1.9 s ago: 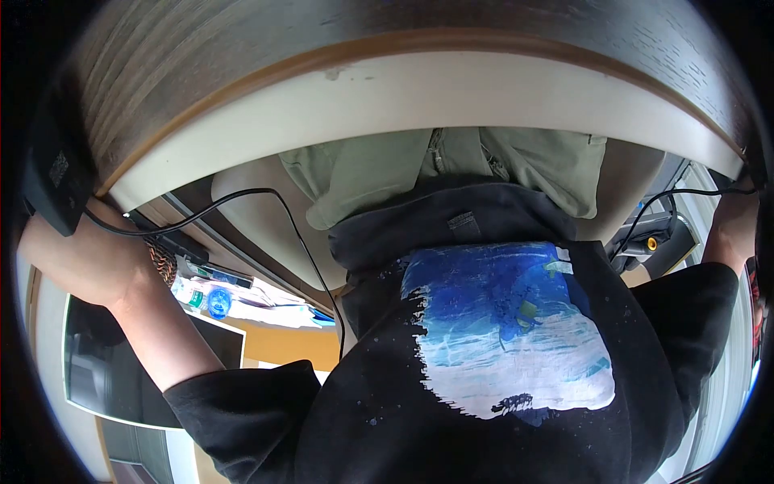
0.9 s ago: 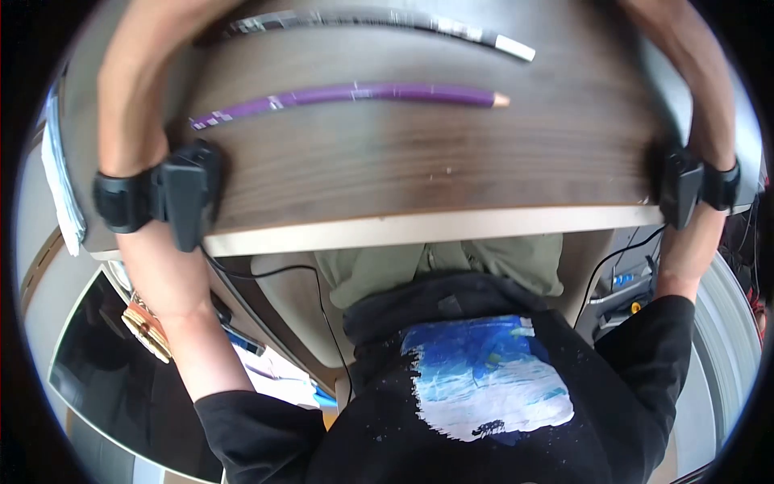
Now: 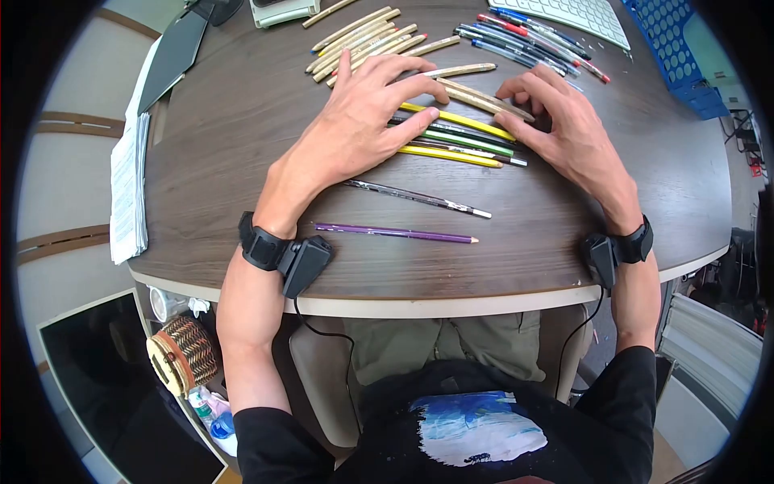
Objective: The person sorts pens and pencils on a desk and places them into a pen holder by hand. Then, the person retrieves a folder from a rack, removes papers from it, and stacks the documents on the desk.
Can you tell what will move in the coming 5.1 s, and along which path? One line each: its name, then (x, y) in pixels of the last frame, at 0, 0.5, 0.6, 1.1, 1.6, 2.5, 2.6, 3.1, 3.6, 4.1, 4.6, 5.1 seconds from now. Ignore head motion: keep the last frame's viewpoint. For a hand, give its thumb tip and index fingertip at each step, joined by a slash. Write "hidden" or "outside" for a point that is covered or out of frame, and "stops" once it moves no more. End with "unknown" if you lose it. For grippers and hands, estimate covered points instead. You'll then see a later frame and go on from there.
bunch of colored pencils: (450, 143) (450, 143) (450, 143) (450, 143) (450, 143) (450, 143) (441, 142) (444, 141) (450, 143) (438, 174) (451, 182) (460, 165)
few plain wooden pencils: (474, 94) (480, 92) (478, 89) (471, 86) (463, 80) hidden hidden hidden hidden hidden hidden hidden
left hand: (429, 116)/(434, 101) (429, 117)/(435, 95) (429, 115)/(436, 94) (432, 120)/(438, 107) (436, 123)/(444, 104) (408, 100)/(413, 93) (411, 108)/(418, 101) (425, 125)/(423, 101) (425, 217)/(446, 110) (399, 234)/(422, 122) (411, 213)/(432, 150) (409, 195)/(439, 141)
right hand: (506, 118)/(512, 100) (513, 118)/(523, 101) (516, 115)/(525, 98) (525, 112)/(522, 88) (512, 107)/(506, 76) (505, 129)/(509, 117) (502, 134)/(505, 121) (507, 128)/(511, 116) (495, 170)/(496, 129) (503, 140)/(498, 134) (514, 135)/(507, 129) (526, 144)/(516, 135)

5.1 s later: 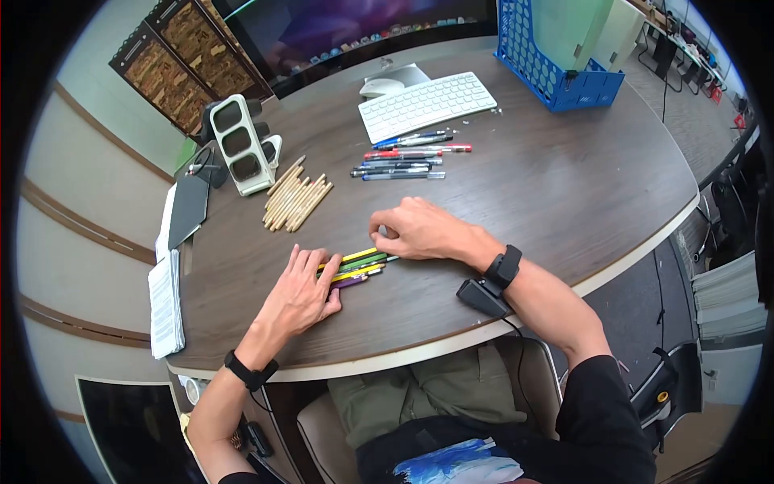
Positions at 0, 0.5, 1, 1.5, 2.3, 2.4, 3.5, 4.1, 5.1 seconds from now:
bunch of colored pencils: (353, 266) (346, 263) (338, 259) (353, 236) (371, 212) (371, 209) (365, 221) (345, 223) (207, 183)
left hand: (333, 292)/(338, 256) (323, 283)/(328, 258) (320, 288)/(318, 270) (348, 253)/(337, 245) (386, 227)/(358, 206) (384, 225)/(355, 206) (377, 235)/(355, 220) (359, 227)/(351, 215) (212, 166)/(216, 174)
right hand: (379, 240)/(381, 235) (372, 240)/(373, 234) (369, 236)/(372, 227) (362, 212)/(369, 215) (375, 184)/(383, 198) (381, 180)/(388, 194) (370, 194)/(369, 198) (370, 189)/(380, 210) (361, 191)/(363, 209)

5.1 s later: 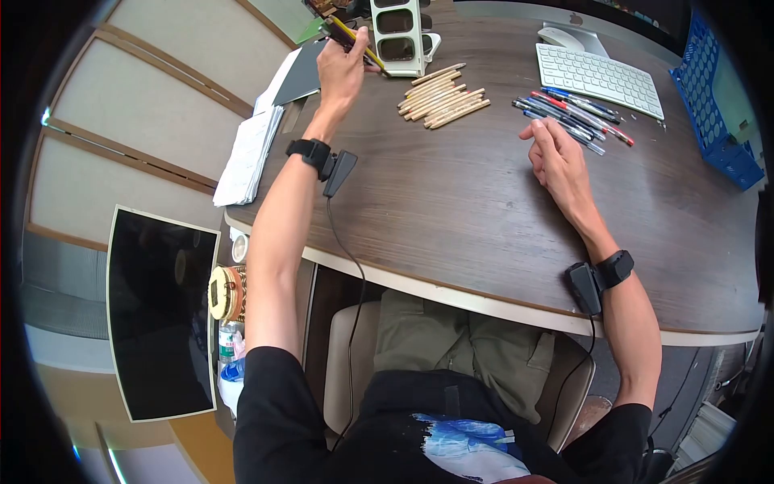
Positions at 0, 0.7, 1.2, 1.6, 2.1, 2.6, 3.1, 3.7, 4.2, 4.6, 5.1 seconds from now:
bunch of colored pencils: (356, 44) (382, 56) (391, 61) (391, 58) (393, 59) (397, 59) stops
bunch of plain wooden pencils: (441, 99) (441, 99) (441, 99) (441, 99) (441, 99) (441, 99) (441, 99) (452, 94) (445, 100) (436, 115) (431, 123)
left hand: (370, 28)/(368, 40) (402, 46)/(389, 45) (410, 70)/(361, 49) (415, 60)/(363, 43) (395, 98)/(373, 88) (394, 69)/(368, 65) (393, 43)/(368, 47) (474, 118)/(438, 68) (457, 126)/(438, 71) (443, 140)/(435, 89) (435, 152)/(428, 102)
right hand: (536, 121)/(524, 140) (528, 122)/(522, 153) (528, 123)/(524, 154) (528, 124)/(524, 154) (524, 131)/(523, 154) (524, 131)/(525, 153) (523, 133)/(524, 156) stops

